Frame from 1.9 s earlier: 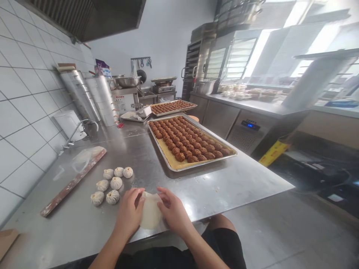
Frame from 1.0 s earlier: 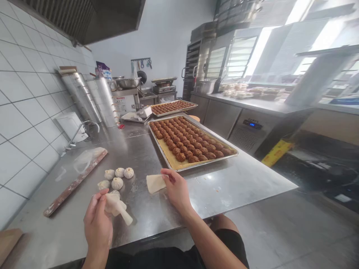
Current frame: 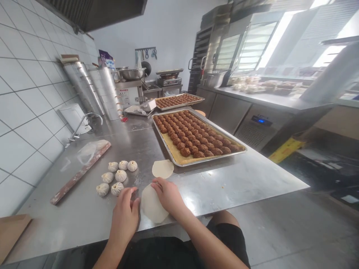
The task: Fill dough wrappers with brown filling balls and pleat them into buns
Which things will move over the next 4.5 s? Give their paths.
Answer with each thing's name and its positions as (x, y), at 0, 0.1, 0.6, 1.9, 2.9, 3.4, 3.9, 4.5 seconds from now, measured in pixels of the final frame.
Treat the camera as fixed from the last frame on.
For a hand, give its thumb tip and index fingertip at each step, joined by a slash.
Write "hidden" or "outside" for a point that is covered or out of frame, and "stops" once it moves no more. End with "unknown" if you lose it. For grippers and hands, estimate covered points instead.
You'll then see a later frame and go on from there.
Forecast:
dough wrapper (pleated bun): (153, 205) (155, 204) (155, 204) (155, 204) (149, 213) (152, 214) stops
brown filling ball: (185, 152) (185, 152) (185, 152) (141, 199) (149, 204) (152, 206) stops
left hand: (137, 199)/(137, 194) (138, 207)/(141, 199) (159, 213)/(165, 204) (142, 203)/(142, 187) (145, 190)/(148, 188) (149, 197)/(152, 199) (150, 198)/(154, 196) (150, 199)/(155, 198)
right hand: (155, 187)/(152, 187) (157, 188)/(154, 180) (162, 192)/(158, 182) (160, 194)/(154, 184) (154, 192)/(150, 186) (155, 194)/(154, 198) (158, 195)/(155, 200) (158, 197)/(153, 199)

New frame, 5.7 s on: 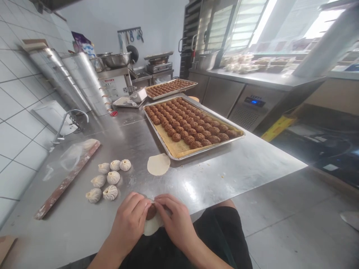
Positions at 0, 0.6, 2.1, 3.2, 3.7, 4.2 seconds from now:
dough wrapper (pleated bun): (152, 223) (156, 222) (160, 223) (161, 218) (162, 210) (162, 214)
left hand: (146, 206)/(152, 204) (149, 206)/(156, 199) (152, 207)/(160, 202) (154, 209)/(162, 203) (155, 209)/(160, 209) (155, 210)/(161, 208)
right hand: (156, 202)/(152, 204) (158, 202)/(152, 206) (162, 206)/(155, 207) (164, 208)/(157, 206) (165, 206)/(161, 208) (164, 206)/(160, 210)

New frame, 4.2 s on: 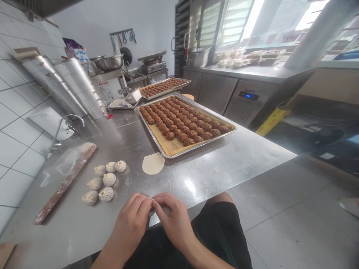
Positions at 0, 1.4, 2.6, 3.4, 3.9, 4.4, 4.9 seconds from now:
dough wrapper (pleated bun): (152, 211) (158, 230) (156, 222) (155, 219) (156, 221) (156, 223) (129, 190)
left hand: (147, 207)/(152, 205) (148, 230)/(158, 224) (145, 227)/(155, 221) (141, 233)/(154, 223) (142, 239)/(154, 227) (142, 235)/(153, 223) (130, 194)/(126, 183)
right hand: (155, 202)/(151, 207) (154, 204)/(149, 219) (153, 202)/(147, 216) (153, 200)/(146, 217) (152, 203)/(148, 224) (150, 201)/(149, 221) (145, 181)/(144, 180)

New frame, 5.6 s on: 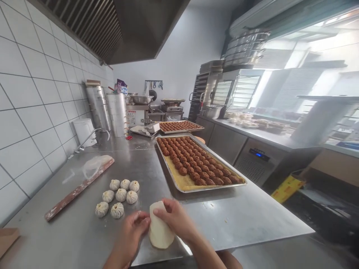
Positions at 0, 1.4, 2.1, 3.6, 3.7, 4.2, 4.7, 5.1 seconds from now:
round dough wrapper: (160, 226) (157, 239) (154, 231) (150, 249) (149, 241) (148, 226) stops
left hand: (149, 216)/(151, 215) (147, 216)/(148, 223) (143, 218)/(142, 212) (144, 221)/(141, 228) (141, 217)/(139, 221) (157, 238)/(158, 234) (154, 240)/(156, 232) (154, 239)/(155, 233)
right hand: (153, 208)/(156, 213) (168, 215)/(163, 230) (165, 221)/(159, 218) (165, 227)/(156, 230) (165, 225)/(158, 227) (161, 232)/(157, 226) (160, 230)/(156, 226) (158, 233)/(156, 227)

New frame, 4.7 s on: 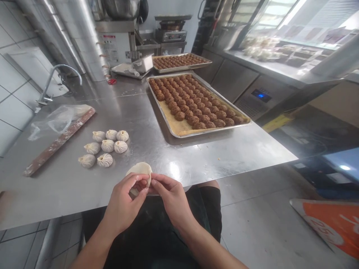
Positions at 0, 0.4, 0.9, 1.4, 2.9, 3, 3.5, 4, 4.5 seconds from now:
round dough wrapper: (140, 174) (139, 174) (142, 176) (143, 187) (147, 179) (147, 177) (147, 176) (147, 179) (147, 184)
left hand: (146, 187)/(149, 179) (146, 186)/(148, 179) (146, 183)/(146, 176) (142, 173)/(140, 165) (143, 184)/(146, 177) (142, 185)/(146, 179) (141, 186)/(147, 181) (140, 184)/(145, 173) (140, 181)/(146, 181)
right hand: (152, 179)/(149, 174) (150, 181)/(148, 175) (151, 182)/(149, 176) (149, 187)/(148, 177) (148, 178)/(148, 172) (148, 178)/(148, 174) (147, 183)/(149, 180) (148, 185)/(149, 177) (151, 185)/(149, 181)

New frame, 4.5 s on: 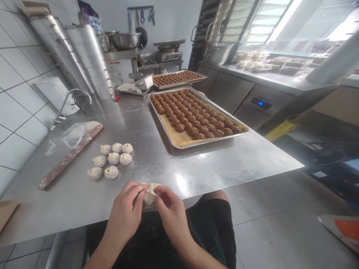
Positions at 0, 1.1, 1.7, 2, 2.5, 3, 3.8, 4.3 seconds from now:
left hand: (143, 191)/(149, 191) (147, 193)/(152, 188) (146, 193)/(152, 189) (147, 192)/(151, 181) (147, 192)/(152, 189) (148, 192)/(150, 181) (145, 190)/(148, 190) (149, 188)/(152, 188)
right hand: (154, 195)/(152, 191) (155, 188)/(152, 185) (155, 189)/(152, 186) (155, 188)/(148, 184) (156, 189)/(152, 186) (154, 187)/(148, 189) (157, 186)/(153, 187) (161, 183)/(155, 188)

